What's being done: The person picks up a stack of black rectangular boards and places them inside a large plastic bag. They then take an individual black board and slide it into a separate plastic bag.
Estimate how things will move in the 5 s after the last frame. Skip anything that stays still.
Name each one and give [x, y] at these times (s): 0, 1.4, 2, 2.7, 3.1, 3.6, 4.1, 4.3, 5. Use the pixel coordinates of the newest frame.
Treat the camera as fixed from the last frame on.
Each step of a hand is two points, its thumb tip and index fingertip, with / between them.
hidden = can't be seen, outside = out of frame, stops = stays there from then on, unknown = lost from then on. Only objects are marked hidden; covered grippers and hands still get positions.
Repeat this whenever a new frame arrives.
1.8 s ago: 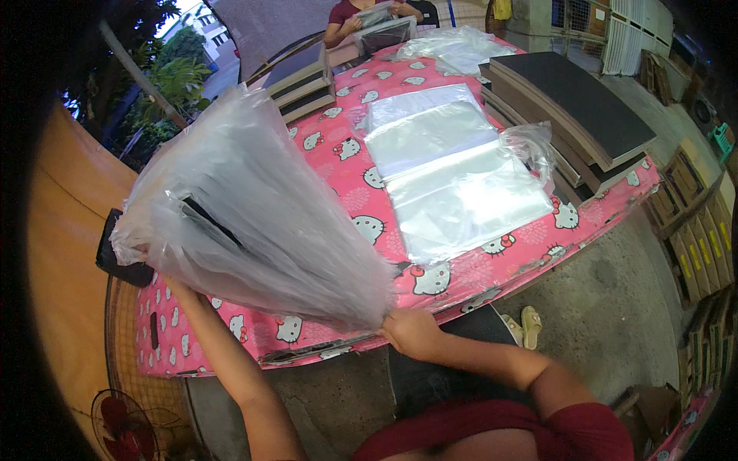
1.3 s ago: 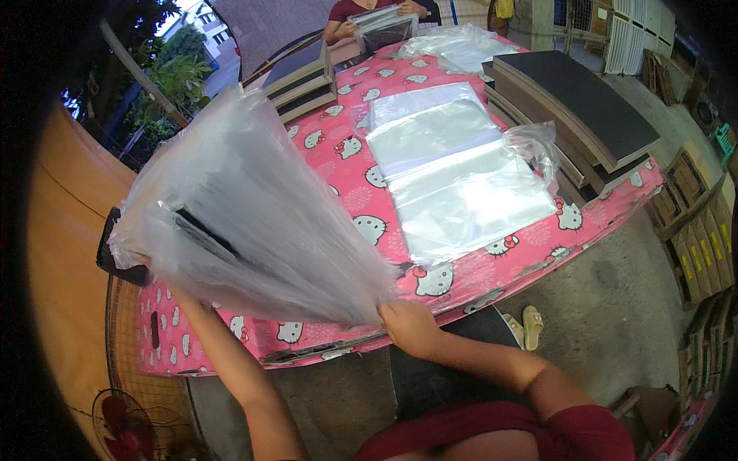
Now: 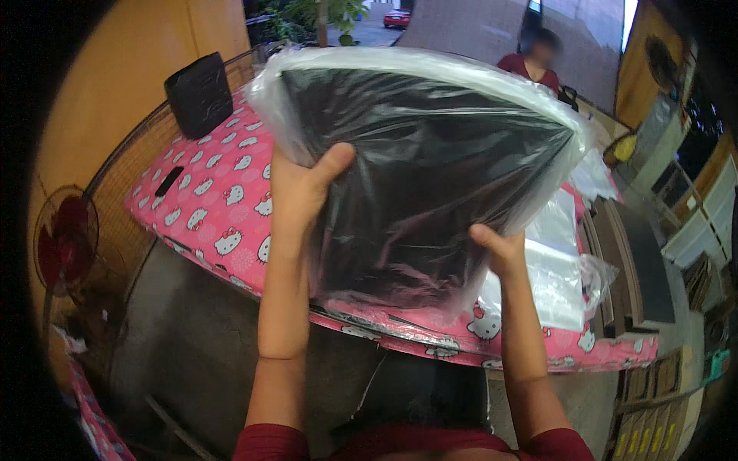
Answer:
bundle of plastic-wrapped black boards: [415, 179] [419, 182] [412, 172] [365, 220] [348, 250] [321, 270] [257, 196] [253, 182] [248, 176]
left hand: [350, 146]/[317, 114] [312, 286]/[313, 276] [350, 209]/[330, 192] [315, 227]/[297, 236] [235, 273]/[225, 268] [287, 313]/[284, 303] [230, 224]/[231, 223] [221, 209]/[222, 209] [187, 200]/[181, 205]
right hand: [473, 230]/[484, 196] [484, 205]/[484, 177] [470, 210]/[476, 179] [399, 256]/[408, 254] [377, 273]/[392, 281] [343, 294]/[350, 288] [357, 314]/[363, 301] [357, 315]/[362, 302] [350, 319]/[354, 313]

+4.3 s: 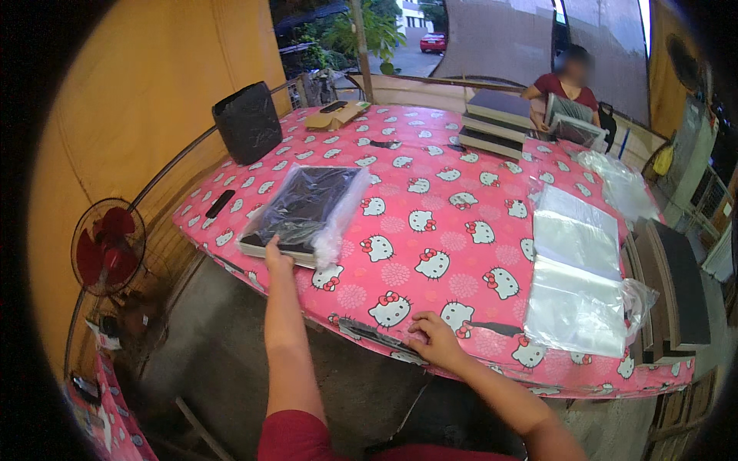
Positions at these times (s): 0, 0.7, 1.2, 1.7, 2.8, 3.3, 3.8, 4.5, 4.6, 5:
stack of black boards: [680, 281] [680, 281] [680, 281] [675, 283] [635, 310] [557, 253] [500, 201] [539, 225] [564, 239] [596, 270]
left hand: [275, 234]/[276, 234] [242, 224]/[235, 229] [299, 247]/[297, 238] [513, 217]/[509, 202] [617, 358]/[615, 306] [510, 329]/[495, 278] [485, 312]/[480, 282] [494, 306]/[458, 264] [506, 314]/[471, 283] [536, 336]/[507, 307]
right hand: [407, 341]/[412, 329] [401, 345]/[405, 339] [431, 343]/[433, 333] [709, 342]/[709, 355] [665, 356]/[651, 346] [608, 335]/[607, 315] [600, 299]/[616, 294] [569, 301]/[553, 293] [563, 314]/[545, 299] [577, 323]/[557, 297]

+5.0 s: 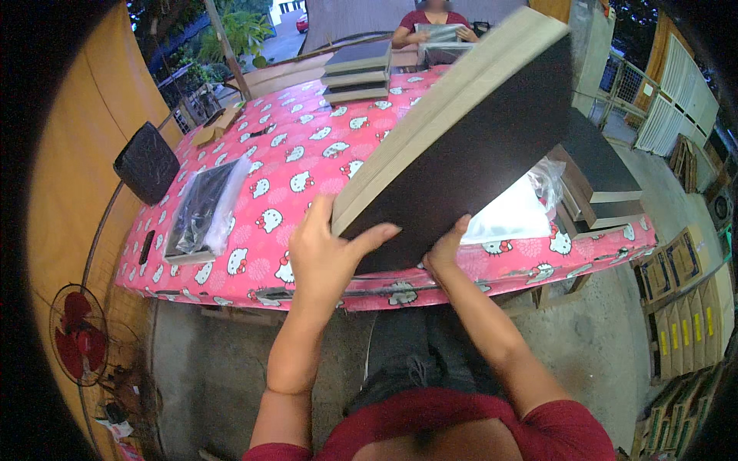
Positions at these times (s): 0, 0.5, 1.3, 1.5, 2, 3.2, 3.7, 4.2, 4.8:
stack of black boards: [461, 156] [379, 297] [450, 247] stops
clear plastic bag: [547, 184] [547, 184] [547, 184] [550, 184] [570, 211] [515, 279] [511, 282] [479, 279] [454, 280]
left hand: [382, 229]/[339, 212] [401, 391]/[406, 382] [364, 321]/[360, 312] [380, 310]/[381, 309] [518, 289]/[516, 255] [456, 281]/[440, 252] [439, 282]/[426, 236] [389, 239]/[392, 226] [339, 222]/[345, 219]
right hand: [469, 215]/[443, 199] [431, 281]/[464, 195] [439, 315]/[442, 292] [560, 201]/[567, 204] [539, 269]/[551, 265] [614, 230]/[607, 224] [610, 235]/[604, 228] [587, 239]/[584, 240] [564, 242]/[554, 247]

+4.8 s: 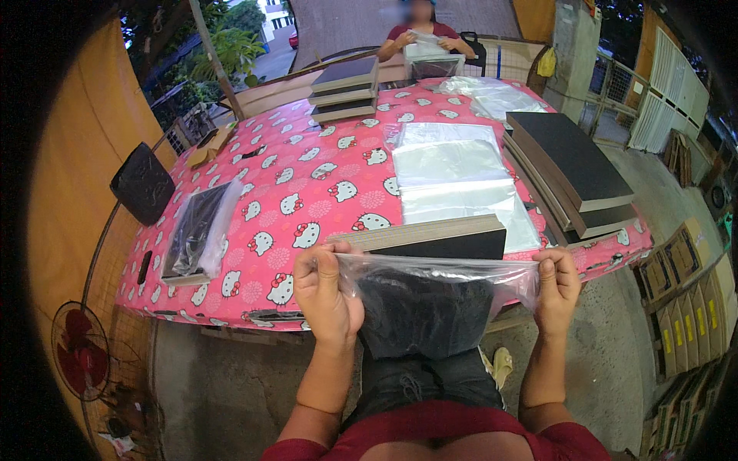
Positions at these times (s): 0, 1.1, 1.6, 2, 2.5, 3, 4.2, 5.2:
clear plastic bag: [436, 300] [411, 337] [378, 347] [448, 334] [449, 346] [427, 370] [422, 406] [409, 409]
single black board with white back: hidden hidden hidden hidden hidden [429, 354] [421, 404] [408, 409]
left hand: [316, 249]/[322, 246] [311, 295]/[333, 284] [307, 331]/[315, 335] [339, 340]/[349, 334] [354, 361]/[362, 351] [322, 347]/[317, 336] [359, 364]/[364, 363] [351, 361]/[353, 361]
right hand: [547, 257]/[537, 262] [470, 325]/[459, 328] [489, 347]/[475, 335] [486, 318]/[478, 318] [520, 303]/[502, 291] [523, 335]/[518, 304] [487, 352]/[485, 353] [495, 233]/[480, 213]

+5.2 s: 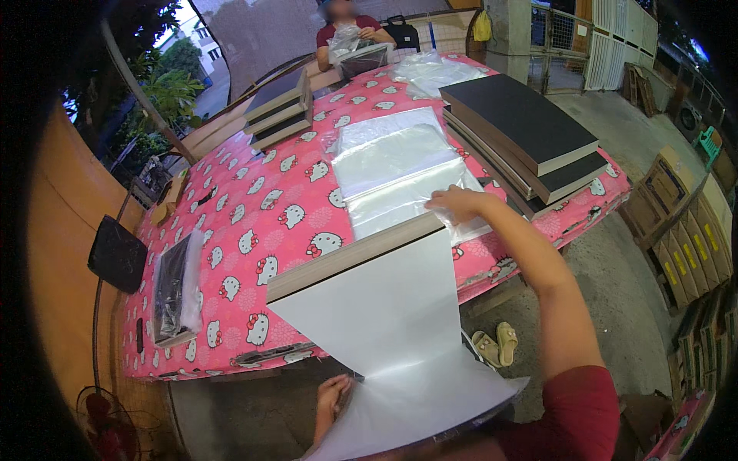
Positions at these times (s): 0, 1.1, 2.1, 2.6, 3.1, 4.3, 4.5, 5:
clear plastic bag: [415, 413] [365, 449] stops
clear plastic bag: [415, 205] [358, 102] [271, 154] [268, 176] [255, 198] [336, 411] [381, 376] [380, 368]
single black board with white back: [415, 413] [386, 437] stops
left hand: [345, 380]/[348, 378] [300, 122]/[304, 114] [149, 155]/[153, 148] [141, 167]/[149, 150] [124, 182]/[135, 165] [226, 384]/[244, 377] [274, 363]/[293, 351] [296, 366]/[311, 351]
right hand: [453, 220]/[432, 203] outside [364, 55]/[366, 62] [364, 74]/[372, 79] [352, 122]/[362, 128] [433, 364]/[431, 360] [456, 321]/[447, 325] [454, 307]/[443, 281]

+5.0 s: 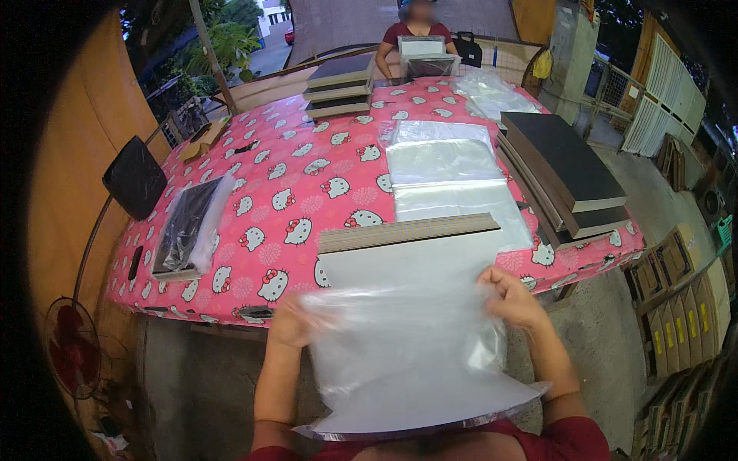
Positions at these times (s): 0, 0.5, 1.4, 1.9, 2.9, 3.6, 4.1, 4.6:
clear plastic bag: [404, 346] [429, 341] [307, 396] [371, 317] [373, 342] [425, 338] [402, 323] [412, 337]
single black board with white back: hidden [410, 282] [410, 282] [410, 282] [410, 282] [410, 282] [408, 282] [412, 338]
left hand: [320, 326]/[337, 316] [314, 311]/[311, 311] [259, 339]/[266, 338] [369, 322]/[365, 290] [287, 299]/[314, 292] [374, 328]/[381, 292] [319, 334]/[326, 329] [320, 343]/[327, 343]
right hand: [488, 301]/[484, 276] [521, 312]/[505, 301] [507, 335]/[508, 326] [434, 302]/[436, 293] [471, 366]/[470, 358] [496, 318]/[480, 312] [492, 290]/[504, 256] [489, 335]/[485, 324]

